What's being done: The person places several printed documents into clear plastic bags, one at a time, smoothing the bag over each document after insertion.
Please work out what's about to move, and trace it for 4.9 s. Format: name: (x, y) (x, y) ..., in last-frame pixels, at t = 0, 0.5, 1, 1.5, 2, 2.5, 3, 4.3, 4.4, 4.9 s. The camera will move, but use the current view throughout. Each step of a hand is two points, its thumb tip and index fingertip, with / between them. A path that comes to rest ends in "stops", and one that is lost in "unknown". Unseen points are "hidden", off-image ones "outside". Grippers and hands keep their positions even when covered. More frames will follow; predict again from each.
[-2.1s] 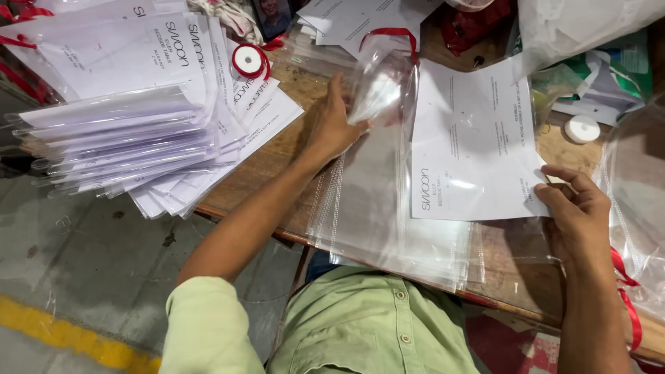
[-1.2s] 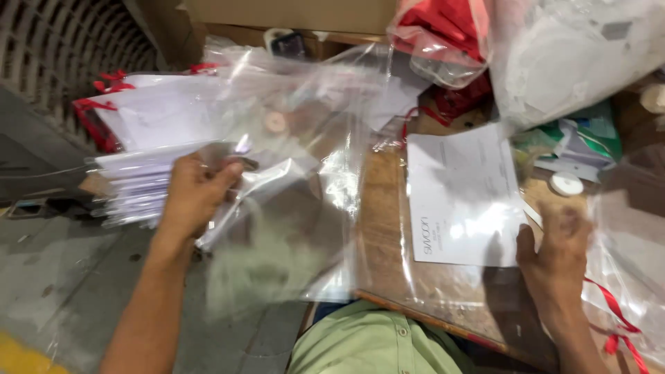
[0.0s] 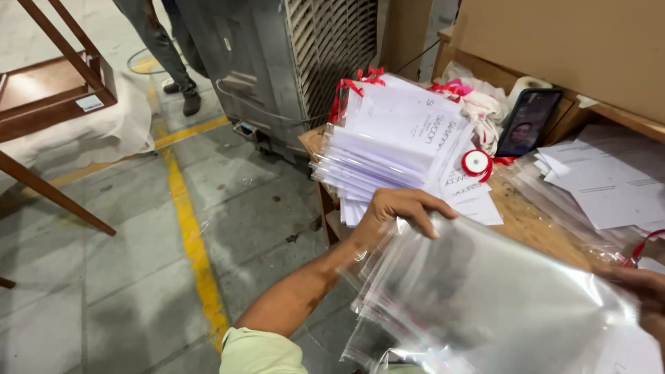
bunch of clear plastic bags: (494, 301) (438, 303) (384, 289) (309, 267) (324, 266) (296, 278) (260, 241) (340, 229) (340, 229) hidden
wooden desk drawer: (326, 208) (326, 208) (339, 226) (346, 235) (352, 241) (342, 225) (329, 220) (322, 219) (329, 216) hidden
left hand: (428, 226)/(431, 234) (381, 249)/(414, 248) (335, 244)/(365, 243) (307, 237)/(341, 214) (322, 233)/(332, 220) (298, 236)/(327, 222) (234, 207)/(256, 178) (333, 200)/(320, 173) (317, 196)/(293, 165) (358, 216)/(338, 190)
right hand: (602, 296)/(605, 278) (501, 305)/(502, 298) (478, 309)/(469, 284) (463, 312)/(458, 295) (473, 316)/(468, 302) (476, 315)/(470, 303) (481, 322)/(475, 308) (476, 323)/(469, 306) (477, 320)/(471, 304) (469, 305)/(463, 292)

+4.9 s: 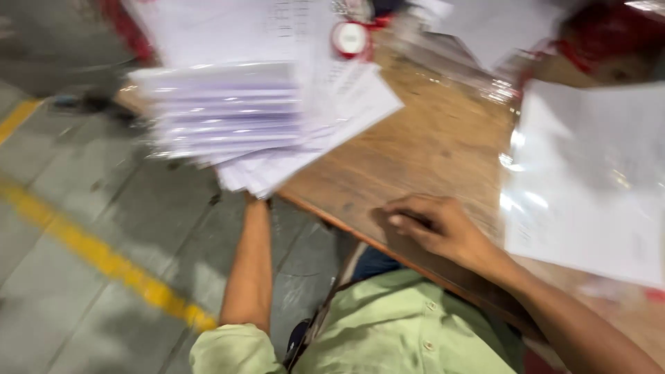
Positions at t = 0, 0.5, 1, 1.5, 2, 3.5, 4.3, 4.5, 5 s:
printed sheet in clear bag with red ribbon: (592, 182) (636, 199) (565, 158) (525, 142) (527, 118) (510, 153) (504, 167) stops
left hand: (255, 168)/(220, 147) (386, 161)/(376, 131) (291, 176)/(276, 162) (464, 113)/(483, 75) (460, 129)/(474, 107) (383, 245)/(407, 226) (401, 215)/(402, 180) stops
right hand: (394, 222)/(386, 208) (597, 232)/(597, 205) (454, 205)/(493, 157) (535, 187)/(558, 158) (527, 199)/(526, 178) (516, 338)/(516, 245) (515, 277)/(514, 268) (512, 283)/(516, 273) (511, 275)/(520, 274)

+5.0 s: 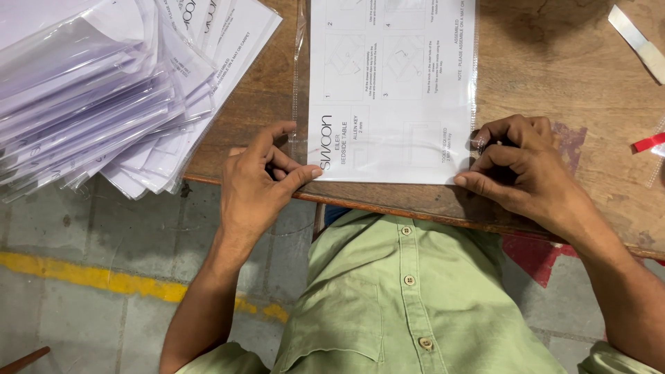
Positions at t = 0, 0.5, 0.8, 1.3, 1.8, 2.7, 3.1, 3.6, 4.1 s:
printed sheet in clear bag with red ribbon: (393, 78) (394, 74) (390, 74) (403, 93) (370, 94) (87, 37) outside outside outside
left hand: (317, 173)/(296, 130) (317, 172)/(272, 109) (308, 183)/(327, 156) (398, 226)/(374, 145) (342, 227)/(326, 159) outside outside (6, 20)/(21, 59) (325, 129)/(324, 72)
right hand: (464, 188)/(476, 181) (465, 187)/(485, 181) (468, 189)/(454, 152) (389, 209)/(389, 137) (448, 213)/(449, 143) (515, 129)/(521, 110) (498, 134)/(495, 124) (490, 129)/(486, 113) (507, 121)/(505, 104)

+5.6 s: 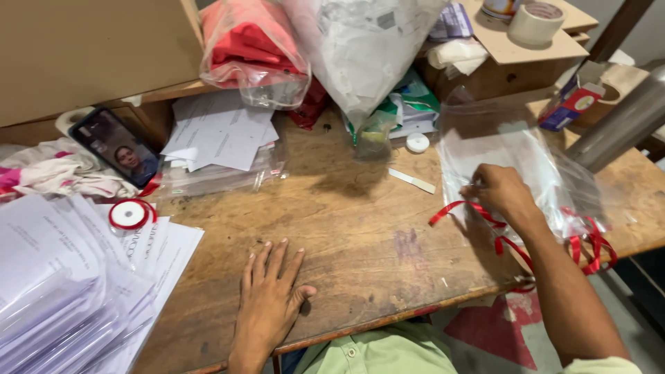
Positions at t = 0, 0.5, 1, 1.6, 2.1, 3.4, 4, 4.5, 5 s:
clear plastic bag with red ribbon: (497, 171) (481, 188) (332, 295) (330, 271) (308, 255) (296, 252) (287, 251) (255, 258) (256, 254)
white printed instruction sheet: (218, 130) (218, 130) (218, 130) (218, 130) (218, 130) (201, 149) (252, 148) (334, 230) (347, 229)
left hand: (315, 289)/(300, 250) (301, 285)/(286, 243) (233, 284)/(218, 247) (257, 281)/(258, 265) (263, 284)/(260, 272) (256, 284)/(254, 270) (231, 276)/(229, 263) (269, 283)/(258, 265) (325, 290)/(306, 272)
right hand: (462, 191)/(477, 183) (443, 186)/(442, 182) (380, 261)/(373, 259) (357, 203)/(345, 195) (255, 170)/(255, 160) (239, 164)/(250, 148) (308, 157)/(298, 153) (426, 222)/(421, 219) (415, 222)/(413, 194)

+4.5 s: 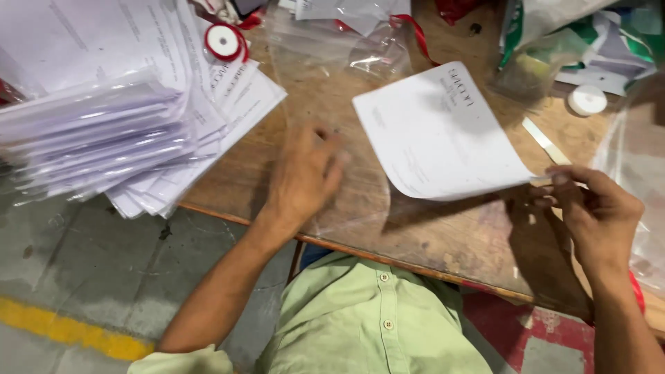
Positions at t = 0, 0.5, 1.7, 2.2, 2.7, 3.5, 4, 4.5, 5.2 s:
clear plastic bag with red ribbon: (338, 125) (339, 120) (360, 88) (386, 113) (400, 102) (397, 105) (395, 111) (383, 117) (409, 114)
white printed instruction sheet: (442, 135) (463, 142) hidden hidden (522, 270) (508, 263) (511, 248) (507, 232) (497, 209)
left hand: (344, 158)/(340, 133) (399, 194)/(385, 166) (358, 73)/(368, 72) (439, 264)/(447, 261) (396, 160)/(389, 146) (389, 156)/(380, 158) (395, 166)/(389, 161) (399, 175)/(391, 170) (405, 184)/(400, 165)
right hand: (558, 178)/(554, 171) (544, 172)/(565, 136) unknown

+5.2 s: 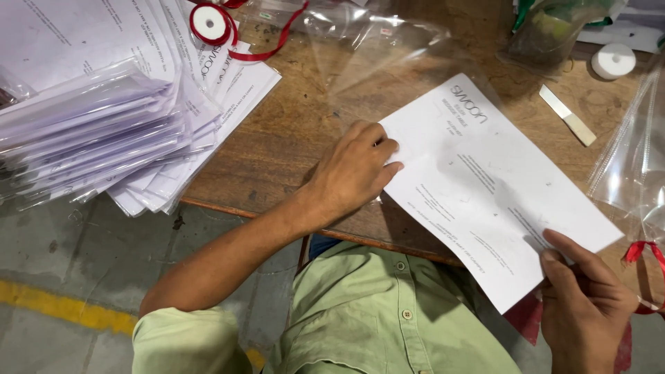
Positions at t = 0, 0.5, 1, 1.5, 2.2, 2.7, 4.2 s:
clear plastic bag with red ribbon: (395, 93) (396, 95) (415, 99) (404, 100) (401, 105) (399, 108) (384, 110)
white printed instruction sheet: (494, 189) (484, 188) (486, 211) (473, 196) (443, 177) (428, 157) (413, 131)
left hand: (398, 167)/(393, 148) (380, 176)/(380, 156) (398, 89)/(396, 45) (394, 141)/(396, 93) (407, 177)/(413, 110) (406, 177)/(412, 124) (424, 178)/(427, 157)
right hand: (547, 257)/(549, 239) (548, 265)/(553, 248) (553, 281)/(552, 266) (525, 269)/(532, 247) (502, 258)/(510, 233) (419, 224)/(419, 177) (411, 211)/(410, 174)

